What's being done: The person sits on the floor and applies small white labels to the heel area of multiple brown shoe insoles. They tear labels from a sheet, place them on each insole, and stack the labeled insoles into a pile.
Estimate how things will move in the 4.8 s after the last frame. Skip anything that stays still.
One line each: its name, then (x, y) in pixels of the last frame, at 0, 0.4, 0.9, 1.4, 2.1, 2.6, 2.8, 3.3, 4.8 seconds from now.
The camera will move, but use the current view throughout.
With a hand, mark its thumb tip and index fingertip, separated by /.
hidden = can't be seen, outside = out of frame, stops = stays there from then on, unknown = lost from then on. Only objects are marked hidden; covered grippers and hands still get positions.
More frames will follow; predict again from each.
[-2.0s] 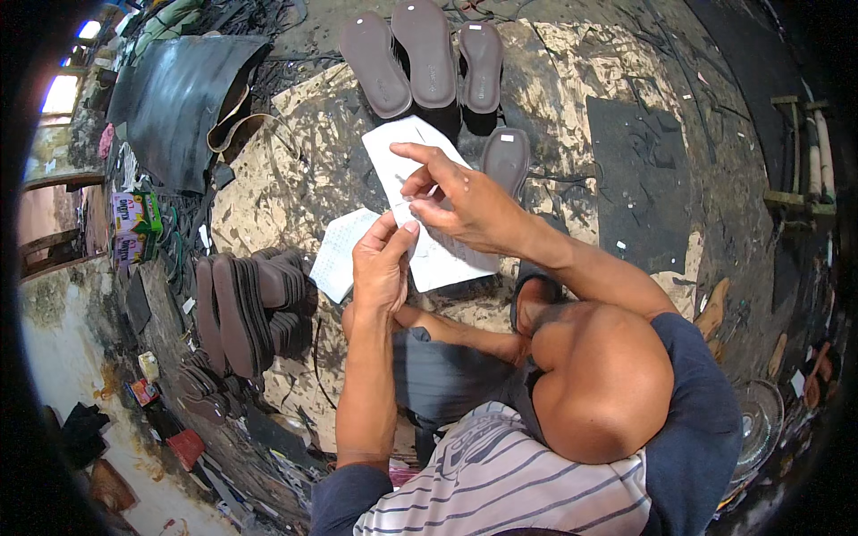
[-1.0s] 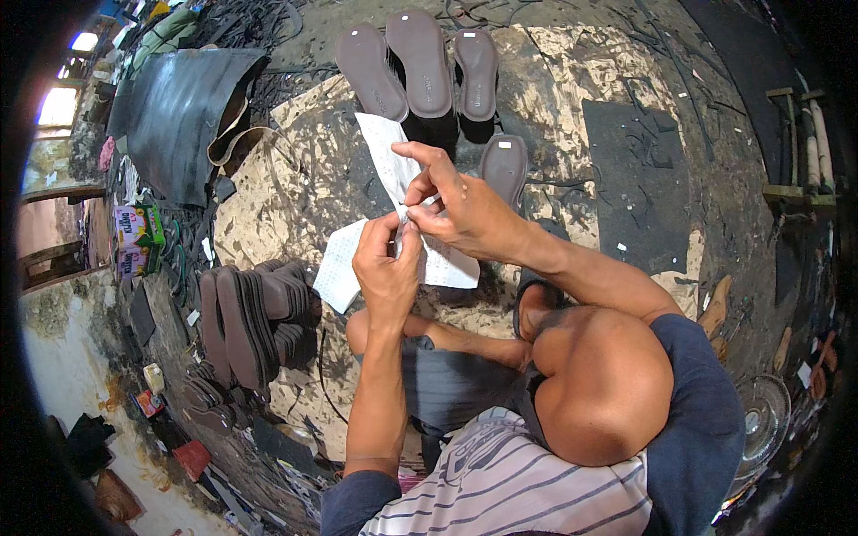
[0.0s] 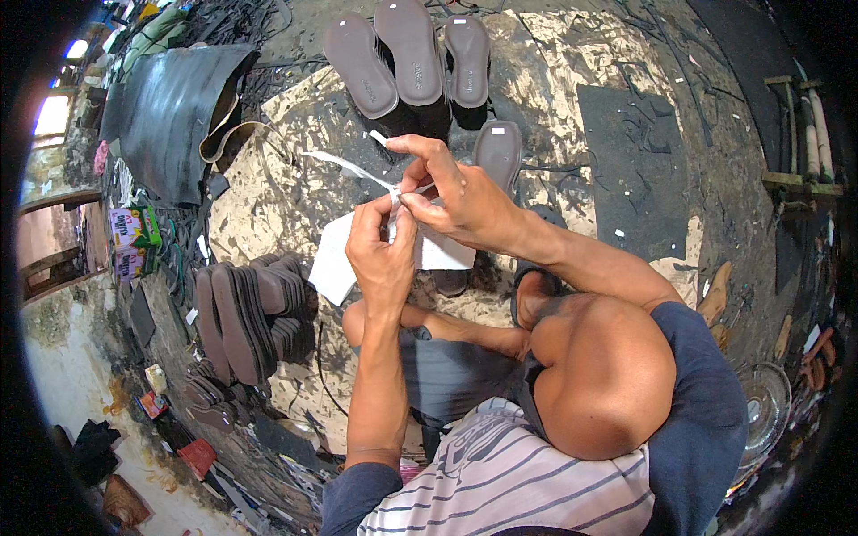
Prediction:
white label sheet: (405, 208) (434, 288) (491, 271) (494, 293) (474, 271) (424, 238) (388, 265) (402, 236) (421, 226)
brown insole: hidden (424, 210) (432, 213) (438, 240) (462, 193) (504, 168) (557, 92) (596, 96) (511, 58)
short stack of brown insoles: (497, 158) (497, 158) (497, 158) (497, 158) (497, 158) (516, 185) (560, 96) (594, 104) (513, 75)
small white label: (401, 196) (443, 156) (433, 184) (431, 217) (452, 156) (495, 113) hidden hidden (503, 21)
left hand: (404, 211)/(396, 199) (414, 310)/(420, 311) (469, 256)/(465, 250) (467, 290)/(463, 284) (443, 251)/(442, 247) (380, 245)/(390, 240) (352, 263)/(360, 253) (369, 229)/(374, 220) (396, 210)/(403, 204)
right hand: (410, 203)/(399, 143) (449, 153)/(467, 130) (438, 180)/(451, 148) (430, 186)/(442, 191) (462, 161)/(472, 137) (486, 141)/(544, 116) (544, 125)/(581, 72) (566, 133)/(618, 105) (420, 205)/(415, 192)

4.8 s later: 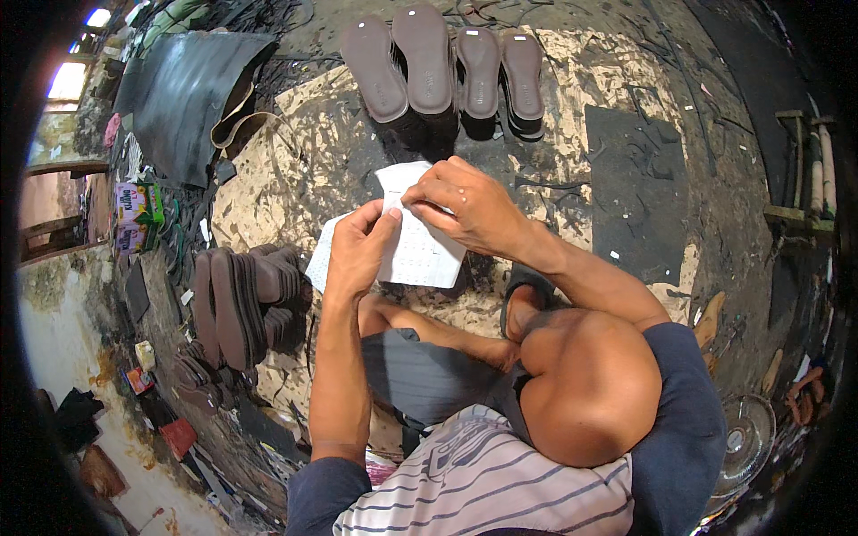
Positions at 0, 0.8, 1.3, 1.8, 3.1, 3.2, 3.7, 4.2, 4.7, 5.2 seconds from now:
white label sheet: (420, 230) (413, 230) (413, 224) (410, 198) (412, 210) (411, 211) (413, 203) stops
left hand: (397, 212)/(404, 208) (398, 209)/(403, 210) (390, 195)/(407, 209) (382, 196)/(398, 196) (374, 198)/(388, 190) (371, 198)/(386, 187) (365, 200)/(383, 185) (371, 200)/(389, 184) stops
right hand: (420, 210)/(416, 197) (422, 205)/(417, 193) (416, 208)/(412, 193) (419, 193)/(417, 165) (437, 201)/(433, 188) (436, 210)/(429, 194) (444, 197)/(429, 179) (442, 212)/(432, 198) (441, 198)/(431, 179) (441, 206)/(437, 188)

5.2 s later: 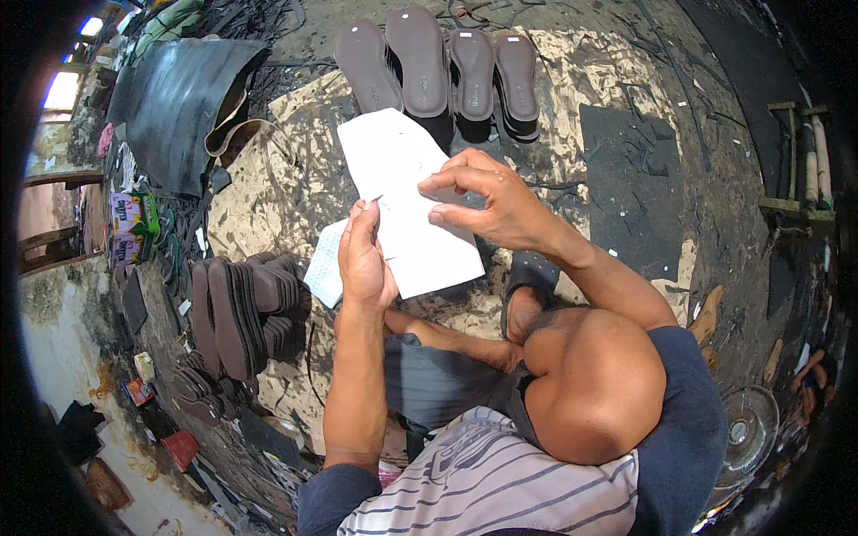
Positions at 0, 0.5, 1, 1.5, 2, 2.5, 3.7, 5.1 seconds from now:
white label sheet: (409, 206) (414, 211) (354, 229) (338, 257) (336, 238) (355, 187) stops
stack of brown insoles: (236, 320) (236, 320) (236, 320) (236, 320) (236, 320) (236, 320) (242, 315) (474, 220)
small white label: hidden (407, 197) (453, 147) (436, 200) (432, 207) (424, 209) hidden hidden
left hand: (372, 204)/(387, 185) (393, 203)/(402, 200) (314, 249)/(324, 242) (292, 266)/(303, 253) (308, 251)/(310, 241) (452, 273)/(419, 242) (238, 354)/(246, 361) (184, 348)/(192, 348)
right hand: (439, 211)/(435, 193) (423, 207)/(417, 192) (459, 143)/(459, 149) (437, 199)/(446, 198) (438, 225)/(448, 201) (511, 171)/(517, 151) (562, 102)/(571, 90) (464, 198)/(478, 177)

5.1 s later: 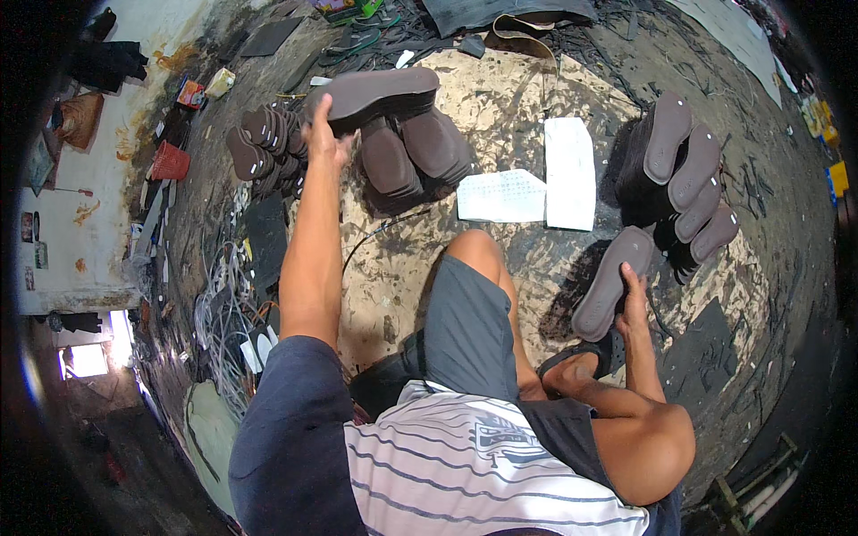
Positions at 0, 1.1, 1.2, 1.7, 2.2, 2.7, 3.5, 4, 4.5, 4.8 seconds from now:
brown insole: (715, 232) (715, 232) (715, 232) (714, 233) (708, 229) (708, 238) (676, 314) (585, 281) (593, 283) (591, 285)
stack of brown insoles: (611, 284) (622, 312) (601, 306) (612, 311) stops
stack of brown insoles: (375, 98) (558, 285) (563, 278) (575, 282) stops
brown insole: (698, 208) (698, 208) (698, 208) (703, 209) (692, 203) (699, 211) (631, 283) (572, 242) (657, 321) (633, 320)
small white label: (733, 218) (733, 218) (733, 218) (734, 218) (728, 214) (727, 218) (715, 296) (601, 234) (614, 243) (622, 246)
left hand: (319, 99)/(312, 108) (565, 281)/(540, 247) (568, 274)/(546, 237) (677, 233)/(663, 203) (664, 216)/(644, 206) (668, 225)/(658, 212) (575, 307)/(583, 280) (521, 287)/(527, 257) (582, 310)/(574, 271) (588, 286)/(568, 252)
right hand: (620, 265)/(627, 262) (621, 296)/(626, 299) (594, 292)/(614, 296) (696, 241)/(691, 246) (689, 232)/(690, 239) (695, 246)/(691, 245) (657, 336)/(670, 320) (574, 315)/(589, 286) (654, 310)/(659, 294) (630, 306)/(644, 290)

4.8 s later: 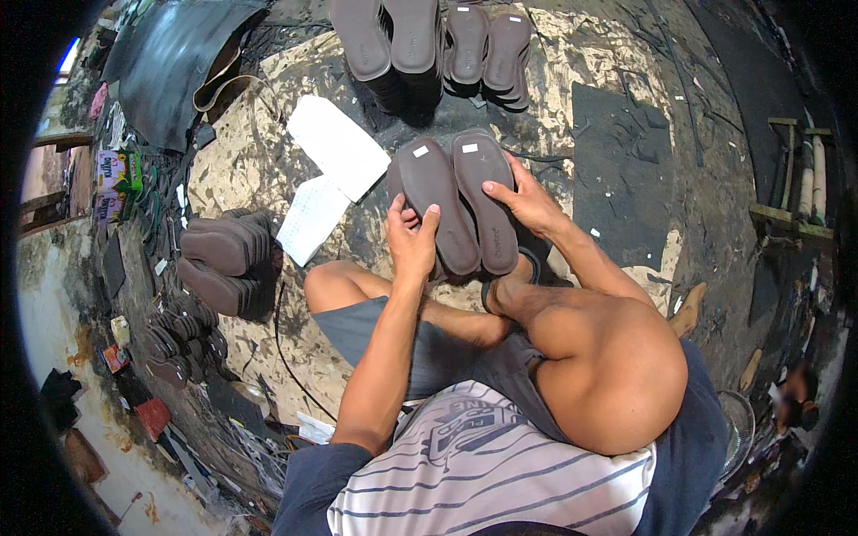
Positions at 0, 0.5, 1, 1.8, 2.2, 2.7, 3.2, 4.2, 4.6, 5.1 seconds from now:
white label sheet: (338, 146) (338, 146) (319, 159) (352, 132) (332, 141) (414, 162) (457, 172) (432, 199) (424, 189) (343, 198)
brown insole: (437, 204) (414, 233) (397, 222) stops
brown insole: (487, 201) (468, 201) (462, 212) stops
small white label: (420, 151) (386, 187) stops
small white label: hidden hidden hidden hidden hidden hidden hidden hidden (397, 154) (465, 145)
left hand: (433, 209)/(398, 198) (401, 241)/(392, 228) (350, 173)/(317, 183) (355, 159)/(330, 171) (332, 153)/(311, 159) (378, 193)/(380, 153) (436, 191)/(435, 170) (417, 152)/(431, 154) (395, 157)/(409, 163) (432, 199)/(382, 157)
right hand: (485, 185)/(493, 153) (467, 188)/(473, 154) (499, 167)/(506, 143) (510, 140)/(512, 120) (531, 134)/(534, 117) (492, 99)/(485, 75) (504, 123)/(511, 82) (444, 197)/(429, 142) (430, 191)/(407, 153) (474, 141)/(486, 112)

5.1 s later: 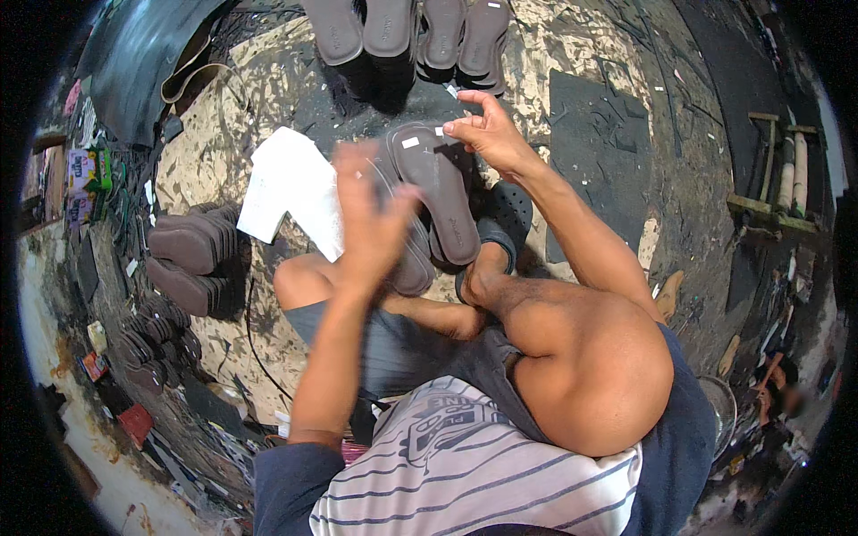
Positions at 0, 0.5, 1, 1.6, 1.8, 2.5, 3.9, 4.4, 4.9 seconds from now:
small white label: (440, 131) (424, 151) (422, 152) (418, 152) (417, 153) (410, 150) stops
left hand: (405, 187)/(353, 144) (480, 228)/(461, 184) (455, 214)/(435, 169) (456, 214)/(434, 168) (456, 215)/(432, 166) (453, 210)/(427, 155) (475, 219)/(441, 169) (474, 220)/(441, 171) (466, 200)/(422, 156)
right hand: (449, 127)/(462, 98) (437, 147)/(448, 118) (435, 152)/(452, 125) (437, 153)/(454, 132) (437, 153)/(455, 131) (449, 149)/(473, 117) (413, 137)/(428, 142) (413, 139)/(427, 143) (442, 137)/(442, 134)

